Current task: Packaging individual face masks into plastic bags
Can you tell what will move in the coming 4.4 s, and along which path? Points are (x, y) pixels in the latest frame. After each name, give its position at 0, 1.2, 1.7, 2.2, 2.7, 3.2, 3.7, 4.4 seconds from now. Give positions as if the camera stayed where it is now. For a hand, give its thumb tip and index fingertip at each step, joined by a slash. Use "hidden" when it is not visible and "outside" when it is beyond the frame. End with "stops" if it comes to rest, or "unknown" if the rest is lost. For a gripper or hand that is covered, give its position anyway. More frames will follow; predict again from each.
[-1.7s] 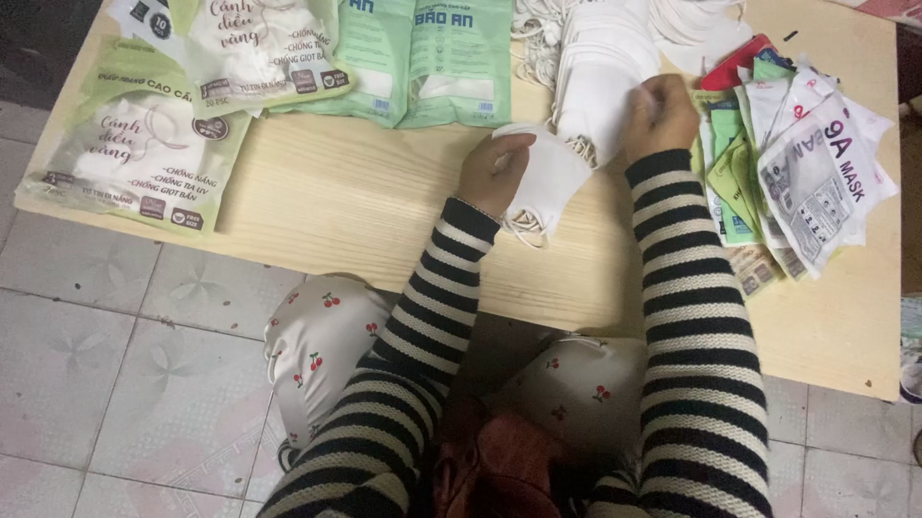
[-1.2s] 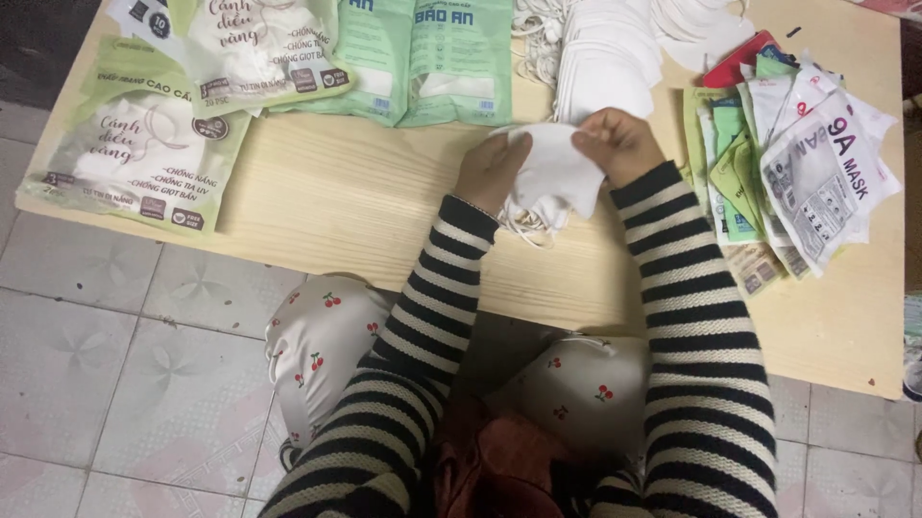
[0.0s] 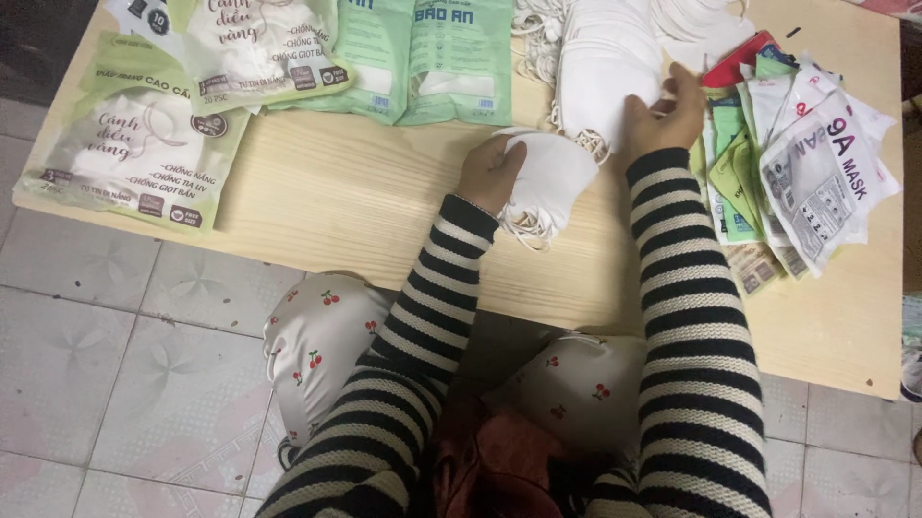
white face mask: hidden (595, 99) (595, 99) (593, 102) (612, 81) (591, 137) (576, 141) (561, 170)
left hand: (520, 143)/(529, 156) (517, 138)/(500, 164) (519, 140)/(498, 165) (519, 141)/(502, 165) (519, 142)/(507, 167) (517, 129)/(536, 138) (511, 129)/(518, 130) (528, 127)/(537, 133)
right hand: (634, 99)/(674, 68) (642, 96)/(647, 68) (622, 112)/(634, 79) (603, 122)/(627, 93) (661, 80)/(668, 71) (612, 132)/(622, 119) (599, 142)/(609, 131) (589, 154)/(594, 145)

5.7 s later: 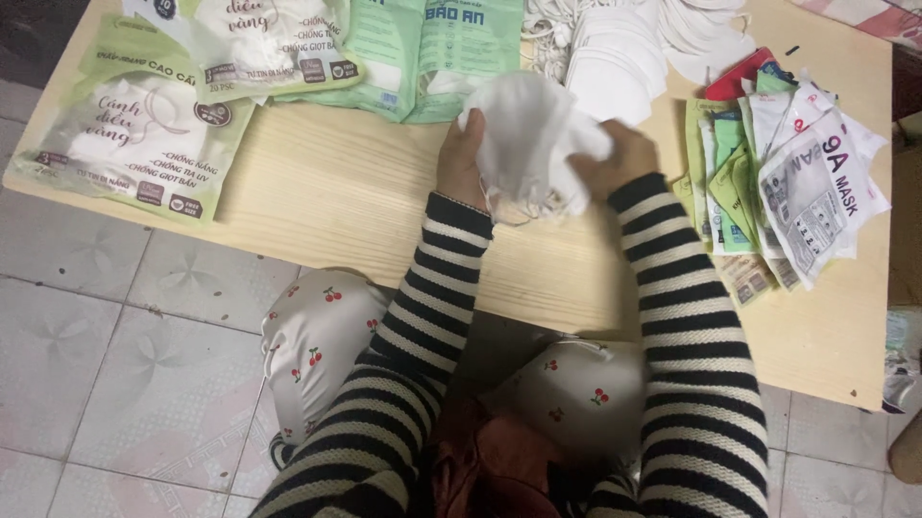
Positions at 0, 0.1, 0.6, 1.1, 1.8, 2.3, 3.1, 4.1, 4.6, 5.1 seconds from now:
stack of white face masks: (519, 141) (531, 144) (548, 168) stops
white face mask: (579, 151) (603, 118) hidden hidden hidden hidden hidden hidden hidden hidden
white face mask: hidden hidden (609, 113) (617, 108) (562, 163) (558, 164) hidden hidden hidden hidden
white face mask: hidden hidden hidden hidden (604, 96) (604, 96) (622, 99) (556, 161) (550, 164) hidden
left hand: (476, 107)/(485, 95) (488, 116)/(493, 105) (516, 129)/(524, 138) (513, 130)/(518, 128) (506, 124)/(522, 122) (521, 133)/(529, 135) (518, 131)/(531, 140) (516, 124)/(521, 113) (520, 127)/(509, 115) (516, 133)/(524, 127)
right hand: (573, 159)/(588, 133) (611, 134)/(627, 112) (622, 124)/(653, 97) (655, 98)/(660, 101) (584, 142)/(595, 133) (618, 114)/(639, 99) (675, 92)/(674, 90) (587, 133)/(596, 125) (596, 114)/(596, 120) (589, 134)/(655, 87)

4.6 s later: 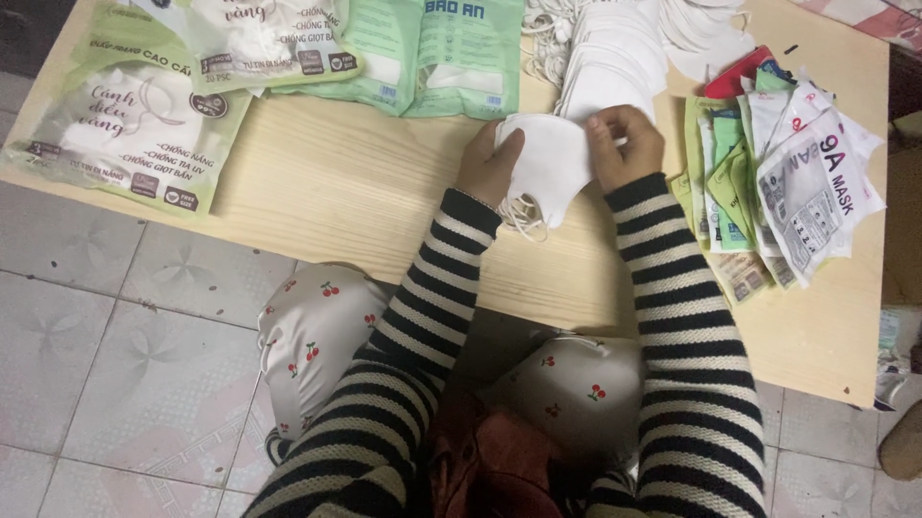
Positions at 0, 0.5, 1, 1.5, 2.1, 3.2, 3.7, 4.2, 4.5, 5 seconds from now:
white face mask: (605, 89) (605, 89) (647, 86) (555, 157) (558, 160) hidden hidden hidden hidden hidden
white face mask: hidden hidden hidden (607, 90) (607, 90) (580, 146) (556, 161) hidden hidden hidden
left hand: (521, 126)/(509, 113) (516, 131)/(525, 125) (515, 131)/(521, 123) (513, 119)/(503, 109) (520, 131)/(529, 128) (511, 117)/(506, 107) (523, 126)/(510, 113) (523, 131)/(529, 125) (524, 133)/(530, 128) (524, 134)/(532, 135)
right hand: (597, 112)/(597, 118) (590, 132)/(656, 86) (700, 78)/(704, 84) (579, 137)/(583, 134) (596, 123)/(664, 77) (610, 123)/(615, 126) (586, 126)/(588, 125) (599, 119)/(656, 80) (609, 121)/(647, 92) (611, 116)/(635, 92)

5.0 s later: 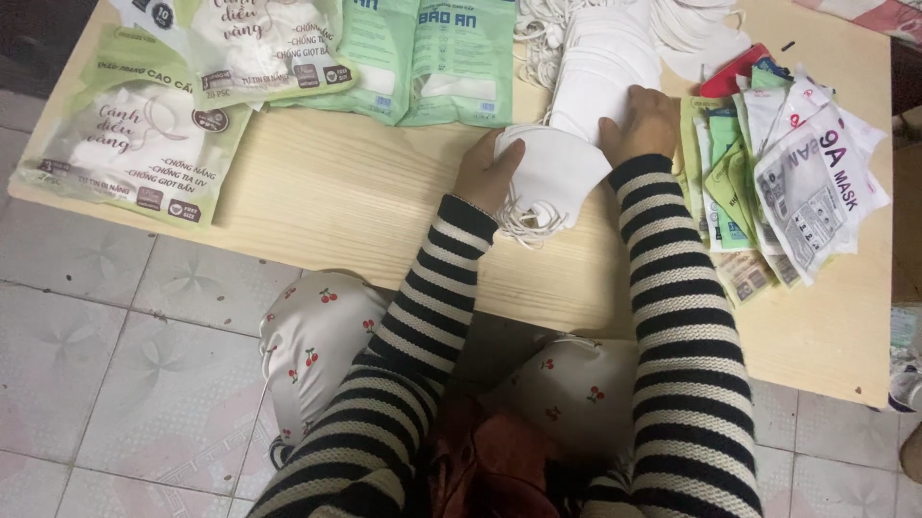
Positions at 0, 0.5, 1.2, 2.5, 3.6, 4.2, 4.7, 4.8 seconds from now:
white face mask: (594, 101) (591, 103) (581, 141) (558, 170) hidden hidden hidden hidden
white face mask: hidden hidden hidden (598, 89) (608, 89) (561, 163) hidden hidden
left hand: (519, 141)/(527, 142) (518, 140)/(527, 139) (513, 137)/(511, 126) (525, 146)/(534, 141) (526, 148)/(533, 143) (514, 128)/(518, 125) (508, 128)/(497, 118) (505, 133)/(489, 110)
right hand: (607, 120)/(631, 96) (618, 112)/(627, 101) (610, 120)/(612, 122) (594, 118)/(659, 68) (663, 76)/(662, 80) (595, 138)/(599, 137) (603, 156)/(596, 112) (568, 176)/(578, 127)

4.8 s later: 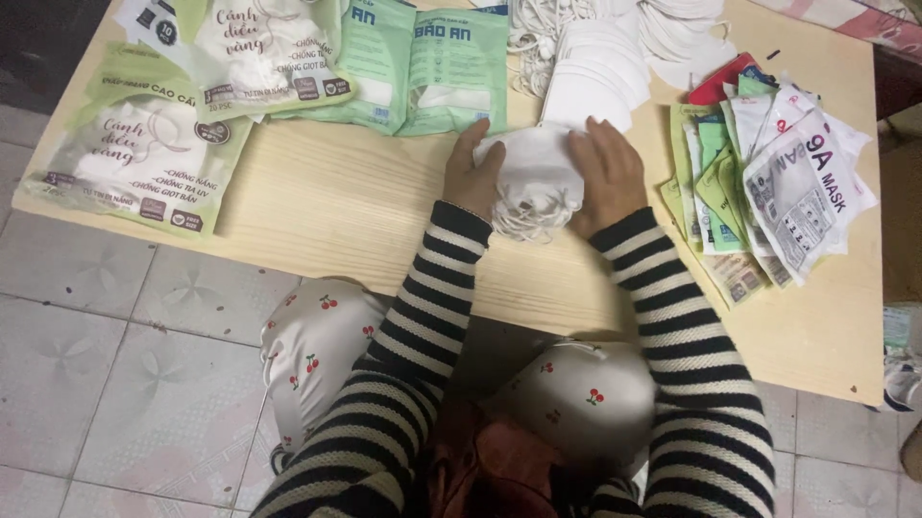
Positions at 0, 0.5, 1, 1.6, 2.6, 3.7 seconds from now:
stack of white face masks: (534, 174) (556, 174) (556, 179) (549, 186) (543, 169) (518, 194)
left hand: (498, 142)/(482, 120) (508, 128)/(527, 144) (522, 133)/(529, 140) (537, 141)/(536, 150) (503, 137)/(490, 102) (489, 131)/(517, 147)
right hand: (560, 183)/(569, 136) (553, 196)/(554, 180) (544, 185)/(547, 164) (552, 190)/(559, 156) (548, 167)/(563, 156) (549, 183)/(536, 170)

